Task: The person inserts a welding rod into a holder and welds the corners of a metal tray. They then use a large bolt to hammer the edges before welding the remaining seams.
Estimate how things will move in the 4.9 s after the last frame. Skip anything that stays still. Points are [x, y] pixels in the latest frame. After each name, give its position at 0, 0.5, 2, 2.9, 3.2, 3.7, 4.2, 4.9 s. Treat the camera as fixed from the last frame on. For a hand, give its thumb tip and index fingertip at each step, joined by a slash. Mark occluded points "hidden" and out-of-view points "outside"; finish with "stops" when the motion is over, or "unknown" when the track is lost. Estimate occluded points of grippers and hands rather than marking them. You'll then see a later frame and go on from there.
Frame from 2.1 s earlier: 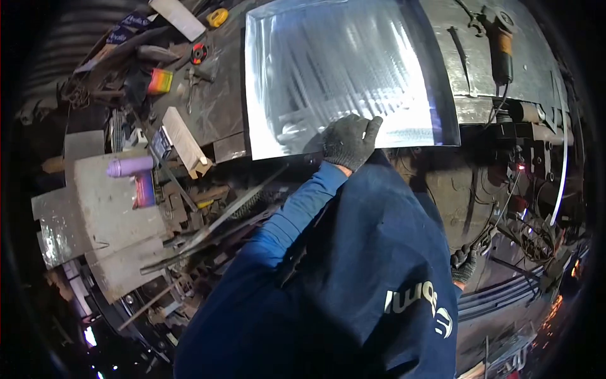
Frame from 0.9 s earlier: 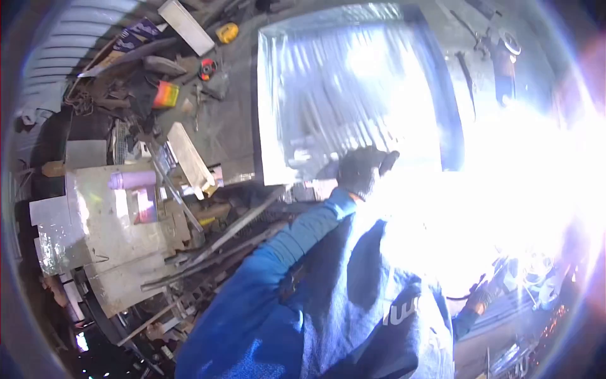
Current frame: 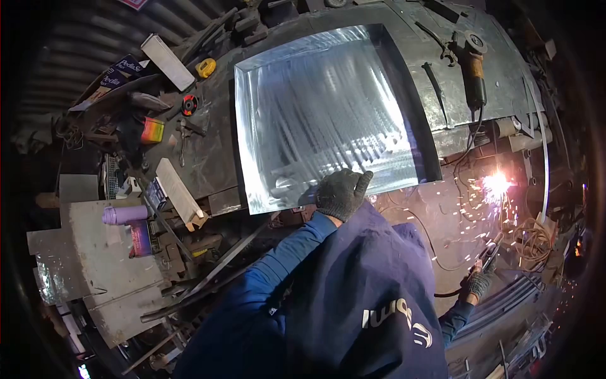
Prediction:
shiny metal tray: [329, 118] [333, 120] [416, 155] [433, 166] stops
welding electrode holder: [486, 262] [483, 256] [435, 303] [412, 297] [410, 297] [414, 294] [397, 303] [411, 293]
welding rod: [501, 214] [500, 213] [449, 235] [401, 229] [398, 229] [402, 227] [387, 231] [400, 229]
left hand: [370, 176]/[356, 184] [371, 177]/[361, 185] [417, 193]/[450, 145] [418, 188]/[448, 153] [420, 187]/[445, 155] [420, 187]/[445, 155] [418, 182]/[446, 155] [419, 187]/[444, 155]
right hand: [480, 260]/[494, 252] [480, 255]/[493, 242] [425, 312]/[433, 307] [409, 308]/[417, 295] [407, 309]/[415, 295] [410, 305]/[418, 292] [396, 312]/[400, 304] [407, 306]/[417, 292]

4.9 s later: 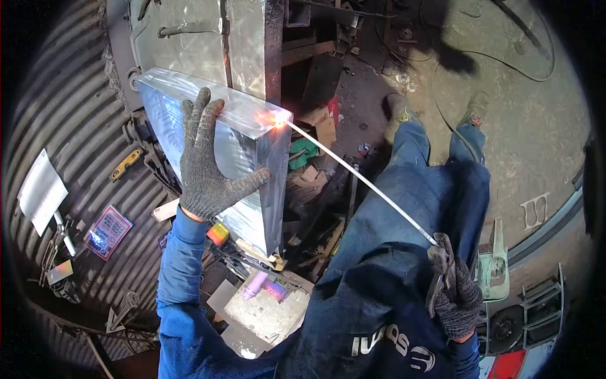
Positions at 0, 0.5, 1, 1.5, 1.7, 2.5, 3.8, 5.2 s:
shiny metal tray: [218, 157] [219, 157] [219, 157] [218, 157] [218, 156] [217, 157] [219, 153] [236, 157]
welding electrode holder: [440, 269] [439, 270] [445, 269] [439, 270] [440, 270] [445, 268] [469, 261] hidden
welding rod: [365, 180] [362, 181] [371, 172] [365, 181] [364, 181] [376, 175] [419, 126] hidden
left hand: [267, 170]/[222, 100] [267, 170]/[222, 100] [264, 167]/[224, 98] [266, 171]/[222, 100] [266, 170]/[222, 100] [263, 167]/[222, 97] [266, 172]/[214, 101] [174, 16]/[184, 29]
right hand: [432, 297]/[453, 261] [430, 298]/[452, 263] [439, 295]/[456, 264] [432, 298]/[451, 264] [431, 296]/[452, 263] [432, 292]/[450, 263] [450, 283]/[478, 250] unknown

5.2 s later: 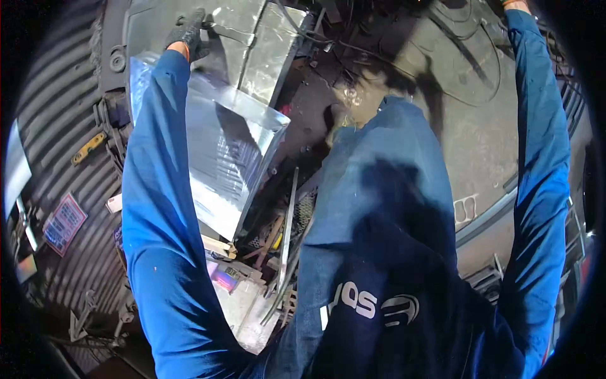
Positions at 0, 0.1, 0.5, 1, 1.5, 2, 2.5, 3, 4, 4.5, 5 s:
shiny metal tray: [213, 147] [213, 147] [213, 147] [201, 140] [196, 140] [195, 140] [194, 138] [194, 143] [254, 140] [212, 128] [199, 136]
large bolt with flattened tip: [225, 31] [223, 31] [228, 85] [414, 178] [367, 151] [378, 146] [372, 144] [359, 95] [234, 28] stops
left hand: [202, 10]/[200, 24] [208, 11]/[206, 21] [202, 11]/[209, 23] [271, 157]/[259, 102] [271, 149]/[266, 112] [268, 146]/[256, 108] [261, 147]/[253, 111] [265, 156]/[225, 104] [248, 201]/[239, 191] [228, 193]/[238, 192] [227, 188]/[237, 192]

